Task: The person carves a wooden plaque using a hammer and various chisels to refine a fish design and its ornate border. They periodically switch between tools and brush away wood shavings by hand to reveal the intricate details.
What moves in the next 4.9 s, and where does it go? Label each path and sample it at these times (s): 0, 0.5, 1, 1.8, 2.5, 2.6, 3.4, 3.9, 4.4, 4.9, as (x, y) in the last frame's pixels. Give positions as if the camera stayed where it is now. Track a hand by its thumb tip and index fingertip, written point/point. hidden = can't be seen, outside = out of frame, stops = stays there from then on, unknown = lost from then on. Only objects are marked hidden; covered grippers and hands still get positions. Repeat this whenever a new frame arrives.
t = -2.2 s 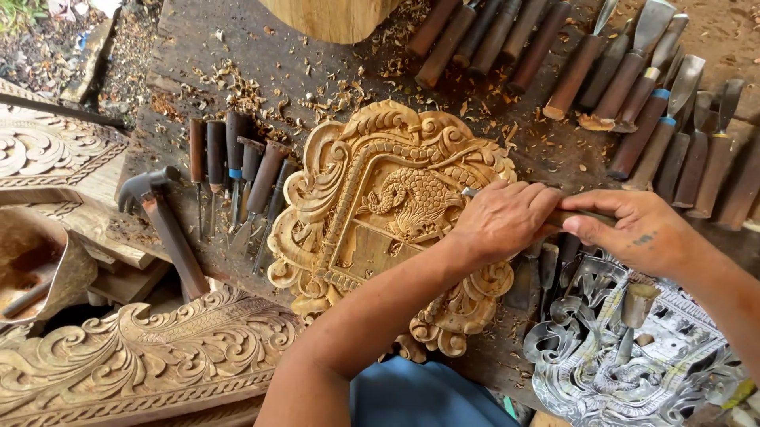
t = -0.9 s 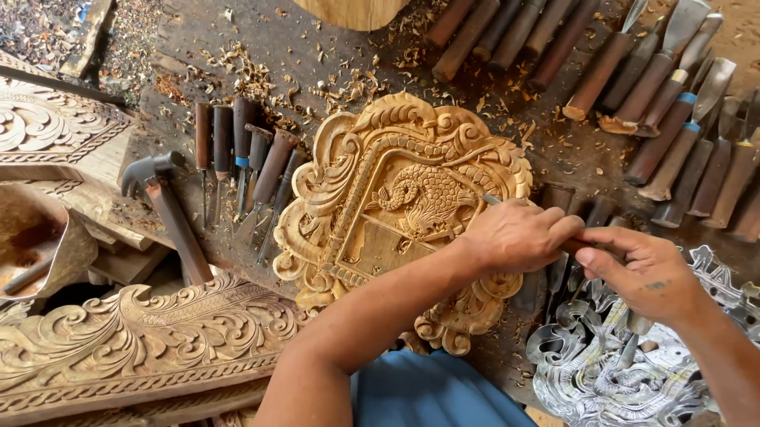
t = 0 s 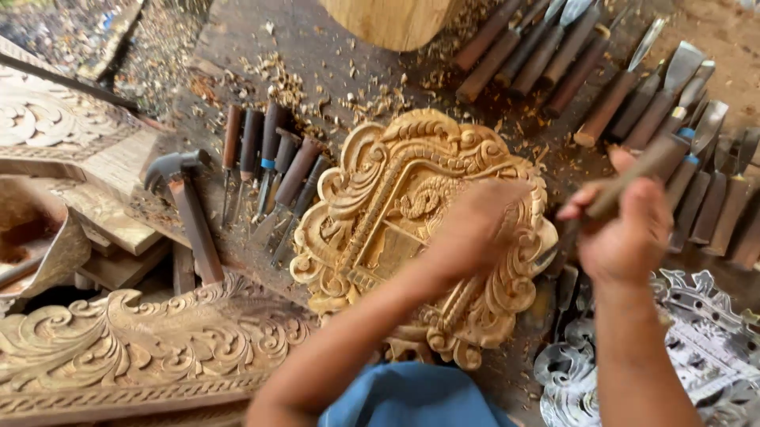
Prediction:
narrow chisel with brown wooden handle: (608, 199) (440, 101) (424, 108) (429, 110) (444, 112) (445, 107) (512, 93) (434, 95) (601, 156) (525, 290)
left hand: (513, 230)/(510, 181) (370, 171)/(347, 132) (379, 173)/(351, 134) (378, 171)/(352, 135) (380, 173)/(357, 139) (379, 173)/(356, 139) (378, 173)/(355, 136) (380, 170)/(359, 134) (386, 175)/(368, 138) (505, 301)/(525, 254)
right hand: (631, 183)/(610, 162) (429, 107)/(435, 60) (416, 121)/(417, 77) (424, 131)/(420, 86) (437, 129)/(440, 84) (437, 126)/(439, 81) (506, 78)/(509, 64) (419, 94)/(419, 57) (618, 160)/(684, 122) (525, 329)/(536, 301)

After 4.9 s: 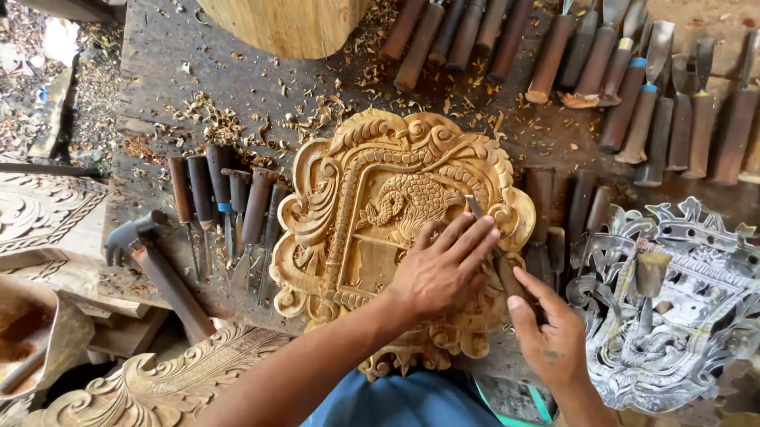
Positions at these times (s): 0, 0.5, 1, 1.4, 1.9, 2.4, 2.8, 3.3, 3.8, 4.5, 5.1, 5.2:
narrow chisel with brown wooden handle: (503, 266) (506, 269) (502, 263) (503, 263) (529, 290) (539, 172) (399, 102) (379, 107) (378, 105) (385, 120) (391, 116) (393, 116)
left hand: (487, 281)/(495, 230) (482, 267)/(496, 231) (480, 266)/(491, 228) (481, 272)/(491, 227) (506, 301)/(530, 263) (401, 245)/(398, 215) (325, 211)/(315, 199) (335, 209)/(321, 197) (343, 212)/(326, 198) (347, 212)/(331, 201) (341, 212)/(333, 204) (340, 212)/(333, 204)
right hand: (513, 303)/(518, 272) (513, 303)/(518, 270) (511, 295)/(514, 265) (513, 295)/(515, 265) (557, 333)/(552, 297) (575, 145)/(548, 131) (405, 90)/(393, 64) (379, 118)/(370, 74) (386, 117)/(378, 71) (385, 136)/(376, 84) (380, 127)/(376, 95) (382, 124)/(378, 93)

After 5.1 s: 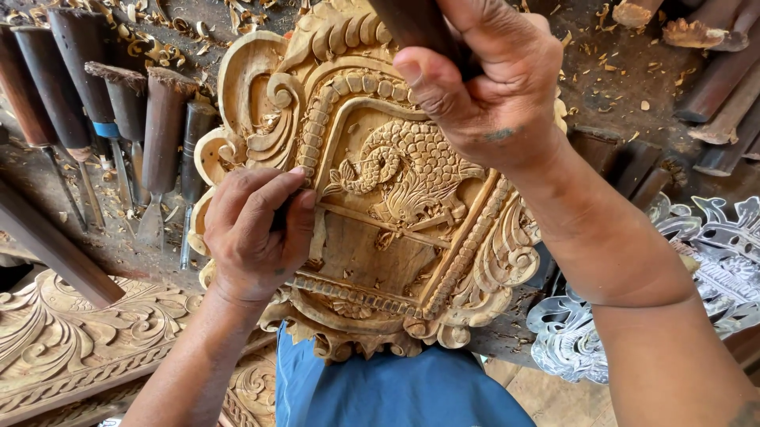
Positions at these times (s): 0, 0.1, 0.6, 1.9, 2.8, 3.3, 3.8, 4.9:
narrow chisel with brown wooden handle: (437, 42) (441, 41) (475, 30) (547, 6) (516, 265) (420, 319) (413, 307) (424, 297)
left hand: (308, 184)/(297, 174) (306, 185)/(296, 175) (300, 187)/(291, 177) (300, 186)/(290, 172) (370, 288)/(389, 269) (419, 285)/(451, 243) (413, 278)/(448, 232) (420, 279)/(451, 224)
right hand: (408, 61)/outside (412, 53)/outside (441, 20)/outside outside (514, 317)/(540, 309) (407, 346)/(438, 317) (396, 333)/(430, 302) (408, 334)/(439, 296)

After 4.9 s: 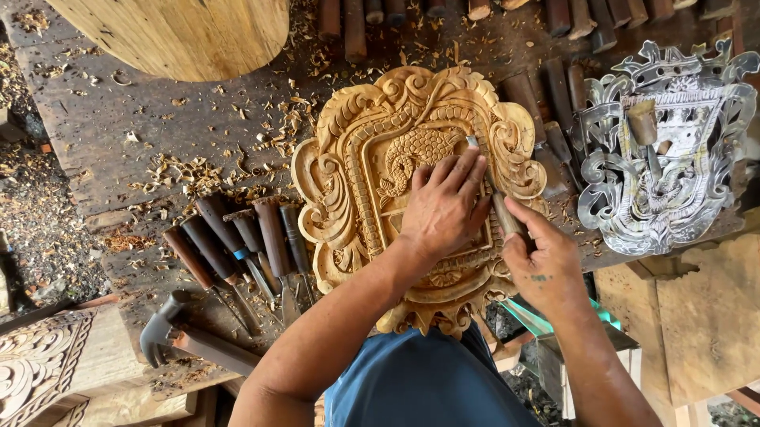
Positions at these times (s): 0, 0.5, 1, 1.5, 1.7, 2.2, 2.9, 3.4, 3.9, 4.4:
narrow chisel with brown wooden handle: (501, 206) (504, 194) (509, 194) (521, 184) (531, 177) (534, 155) (482, 21) (359, 70) (358, 63) (394, 37)
left hand: (490, 199)/(480, 153) (492, 198)/(480, 153) (493, 200)/(485, 154) (500, 200)/(485, 148) (505, 198)/(488, 145) (514, 181)/(481, 138) (375, 170)/(344, 155) (332, 162)/(298, 158) (333, 160)/(303, 161) (341, 164)/(309, 161)
right hand: (512, 236)/(509, 197) (518, 229)/(511, 190) (527, 229)/(519, 191) (544, 218)/(529, 183) (561, 206)/(542, 171) (571, 170)/(545, 144) outside (364, 78)/(340, 40) (357, 79)/(340, 36) (379, 22)/(372, 11)

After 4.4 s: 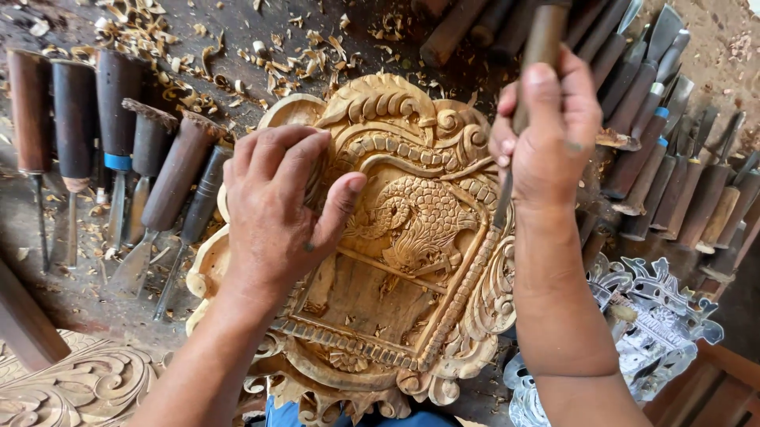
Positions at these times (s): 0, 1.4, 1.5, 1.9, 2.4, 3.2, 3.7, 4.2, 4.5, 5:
narrow chisel with brown wooden handle: (526, 101) (526, 108) (528, 104) (532, 94) (544, 106) (530, 98) (547, 90) (535, 111) (524, 133) (662, 272)
left hand: (357, 177)/(323, 139) (368, 178)/(335, 140) (369, 175)/(335, 137) (370, 172)/(338, 139) (370, 174)/(339, 139) (371, 172)/(339, 137) (370, 172)/(339, 136) (368, 170)/(338, 133) (369, 172)/(338, 136) (382, 192)/(371, 163)
right hand: (534, 73)/(529, 51) (536, 107)/(546, 49) (534, 117)/(546, 48) (536, 96)/(548, 40) (559, 72)/(561, 43) (533, 76)/(576, 37) (557, 72)/(595, 24) (543, 80)/(579, 45) (539, 90)/(565, 59) (688, 306)/outside

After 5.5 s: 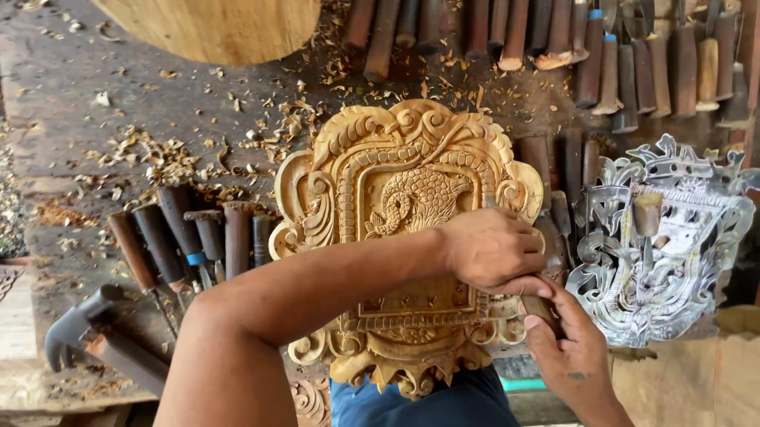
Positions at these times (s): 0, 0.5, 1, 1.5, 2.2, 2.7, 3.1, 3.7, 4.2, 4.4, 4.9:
narrow chisel with brown wooden handle: (530, 294) (520, 301) (504, 298) (499, 289) (505, 276) (522, 294) (551, 246) (569, 217) (580, 211) (582, 208) (582, 203)
left hand: (546, 295)/(523, 266) (538, 299)/(503, 283) (536, 293)/(483, 282) (539, 290)/(488, 282) (542, 281)/(494, 277) (528, 313)/(510, 281) (569, 279)/(545, 243) (595, 243)/(553, 210) (601, 231)/(560, 201) (601, 223)/(568, 193) (603, 218)/(571, 189)
right hand: (532, 322)/(534, 284) (525, 335)/(526, 299) (501, 328)/(506, 294) (496, 325)/(502, 293) (504, 317)/(505, 298) (531, 324)/(531, 292) (577, 282)/(566, 245) (619, 243)/(594, 210) (631, 231)/(603, 201) (631, 225)/(602, 195) (624, 215)/(594, 189)

